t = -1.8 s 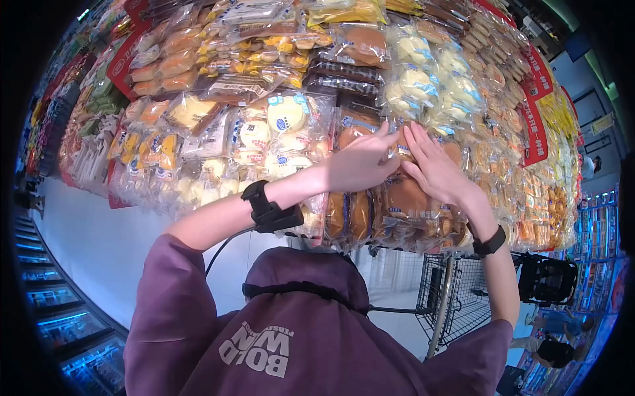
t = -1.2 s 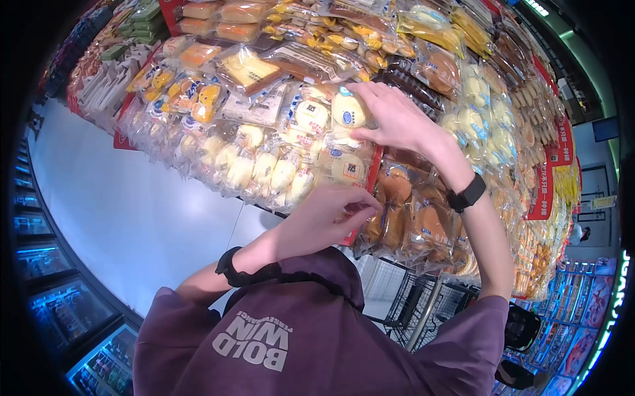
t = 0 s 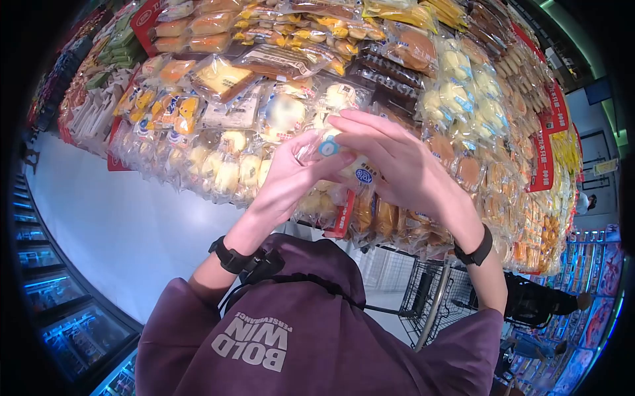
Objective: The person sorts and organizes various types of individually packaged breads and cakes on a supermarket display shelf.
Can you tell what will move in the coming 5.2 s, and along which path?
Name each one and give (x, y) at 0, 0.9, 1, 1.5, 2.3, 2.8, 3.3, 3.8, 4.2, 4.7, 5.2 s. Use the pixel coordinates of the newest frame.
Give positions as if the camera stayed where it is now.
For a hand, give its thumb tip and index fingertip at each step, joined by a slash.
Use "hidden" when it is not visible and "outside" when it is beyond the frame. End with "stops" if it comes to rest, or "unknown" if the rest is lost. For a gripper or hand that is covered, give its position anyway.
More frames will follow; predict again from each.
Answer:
white steamed cake in clear wrapper with blue label: (347, 163) (461, 230) (465, 232) (483, 242) (476, 230) (469, 258) (464, 229) (446, 214) (417, 169) (461, 107) (464, 96)
left hand: (348, 155)/(351, 137) (447, 244)/(465, 213) (456, 252)/(466, 214) (474, 259)/(469, 243) (471, 248)/(467, 221) (462, 267)/(476, 237) (462, 250)/(454, 225) (433, 242)/(462, 223) (412, 188)/(410, 164) (390, 149)/(392, 124) (364, 145)/(373, 131)
right hand: (378, 166)/(343, 137) (466, 249)/(484, 225) (466, 254)/(487, 225) (497, 243)/(495, 223) (481, 256)/(485, 230) (477, 268)/(493, 259) (480, 250)/(504, 226) (455, 249)/(472, 199) (416, 212)/(446, 165) (460, 130)/(474, 88) (464, 98)/(470, 72)

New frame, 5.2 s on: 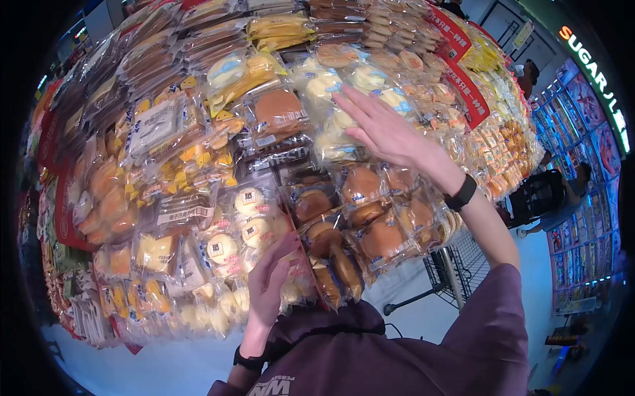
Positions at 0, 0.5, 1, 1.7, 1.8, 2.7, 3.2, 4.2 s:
white steamed cake in clear wrapper with blue label: (347, 123) (348, 110) stops
round golden pastry in clear wrapper with orange label: (337, 54) (337, 54) (326, 51) (298, 222) (287, 250) (350, 273) (433, 243) (473, 215)
left hand: (287, 260)/(288, 234) (287, 261)/(289, 235) (273, 277)/(274, 250) (268, 268)/(282, 248) (276, 270)/(285, 255) (339, 293)/(334, 280) (413, 253)/(420, 235) (463, 226)/(468, 206)
right hand: (347, 132)/(338, 97) (345, 96)/(341, 63) (336, 60)/(322, 42) (330, 236)/(303, 224) (317, 270)/(290, 257) (364, 284)/(369, 267) (441, 250)/(447, 229) (482, 220)/(493, 199)

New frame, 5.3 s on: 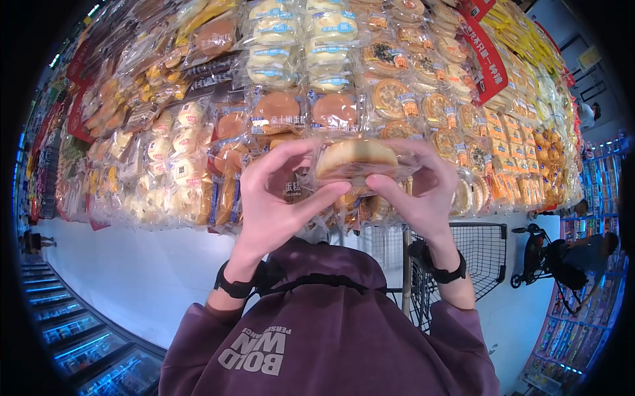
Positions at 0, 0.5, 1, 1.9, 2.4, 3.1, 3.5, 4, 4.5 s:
round golden pastry in clear wrapper with orange label: (356, 161) (362, 176) (361, 170) (353, 168) (353, 149) (356, 171) (405, 165) (452, 105) (446, 103)
left hand: (339, 187)/(325, 143) (354, 193)/(347, 153) (350, 192)/(337, 150) (347, 182)/(327, 138) (329, 182)/(352, 172) (349, 180)/(339, 153) (356, 182)/(351, 144) (334, 177)/(341, 167) (336, 174)/(342, 164)
right hand: (367, 182)/(381, 142) (364, 196)/(374, 161) (360, 189)/(400, 122) (373, 155)/(386, 122) (373, 173)/(384, 125) (364, 205)/(377, 142) (401, 195)/(406, 137) (442, 126)/(445, 86) (444, 123)/(440, 99)

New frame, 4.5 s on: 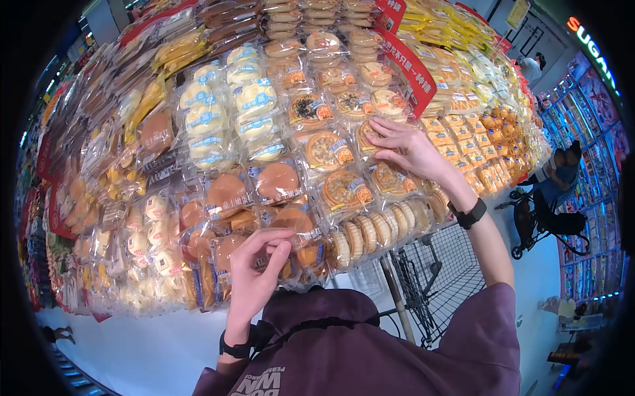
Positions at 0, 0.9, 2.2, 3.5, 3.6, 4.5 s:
white steamed cake in clear wrapper with blue label: (135, 94) (135, 94) (134, 102) (100, 269) (98, 272) (96, 274)
left hand: (286, 246)/(290, 235) (214, 271)/(221, 262) (119, 294)/(120, 290) (106, 279)/(94, 262) (104, 285)/(93, 271) (104, 279)/(101, 257)
right hand: (379, 158)/(370, 136) (337, 125)/(336, 107) (137, 112)/(131, 91) (114, 278)/(98, 257) (117, 280)/(96, 266) (109, 288)/(84, 257)

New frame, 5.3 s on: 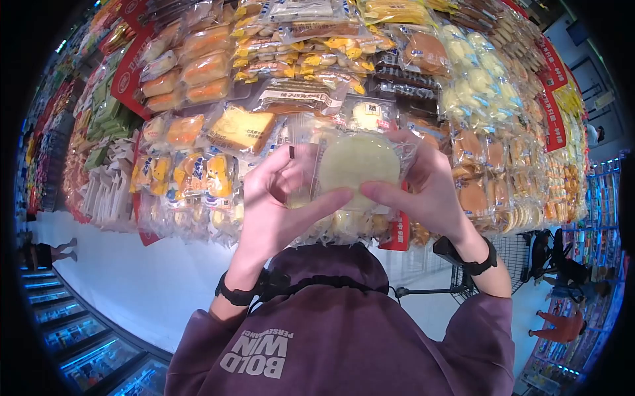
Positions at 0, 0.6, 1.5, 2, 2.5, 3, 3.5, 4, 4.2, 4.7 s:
white steamed cake in clear wrapper with blue label: (359, 170) (359, 181) (358, 216) (390, 199) (450, 195) (501, 30) (465, 25) stops
yellow rectangular cheesecake packet: (396, 11) (396, 11) (396, 11) (396, 11) (396, 11) (396, 11) (396, 11) (382, 11) (382, 10) (388, 36)
left hand: (344, 198)/(326, 153) (349, 203)/(328, 164) (335, 234)/(340, 210) (356, 217)/(374, 214) (428, 220)/(430, 182) (419, 184)/(419, 168) (395, 174)/(396, 165) (355, 189)/(360, 179) (335, 198)/(338, 186) (305, 162)/(320, 146)
right hand: (364, 189)/(375, 156) (367, 189)/(364, 162) (388, 210)/(389, 175) (406, 217)/(400, 171) (462, 220)/(463, 178) (493, 29)/(496, 26) (461, 25)/(461, 17) (395, 27)/outside (396, 26)/outside (407, 53)/(390, 2)

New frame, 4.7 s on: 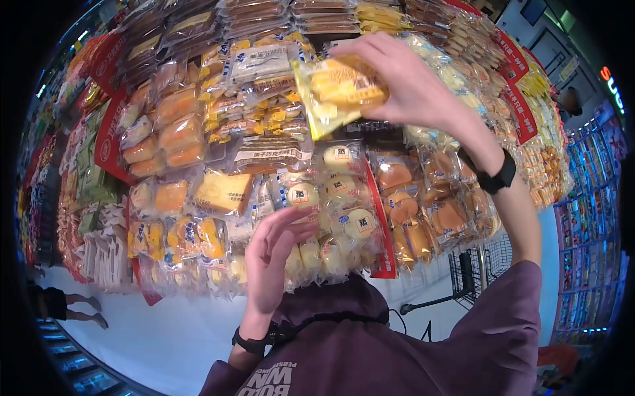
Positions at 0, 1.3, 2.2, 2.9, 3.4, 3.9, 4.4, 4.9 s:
yellow rectangular cheesecake packet: (342, 89) (345, 226) (342, 246) (339, 238) (368, 244) (427, 261) (438, 286) (439, 316)
left hand: (285, 225)/(297, 206) (308, 222)/(313, 221) (317, 252)/(316, 225) (330, 249)/(323, 226) (346, 248)/(345, 232) (414, 278)/(405, 246) (427, 303)/(420, 279) (430, 332)/(434, 317)
right hand: (363, 100)/(339, 54) (376, 219)/(370, 198) (368, 256)/(365, 227) (361, 247)/(365, 194) (403, 257)/(390, 246) (452, 268)/(452, 235) (451, 300)/(450, 267) (452, 317)/(455, 308)

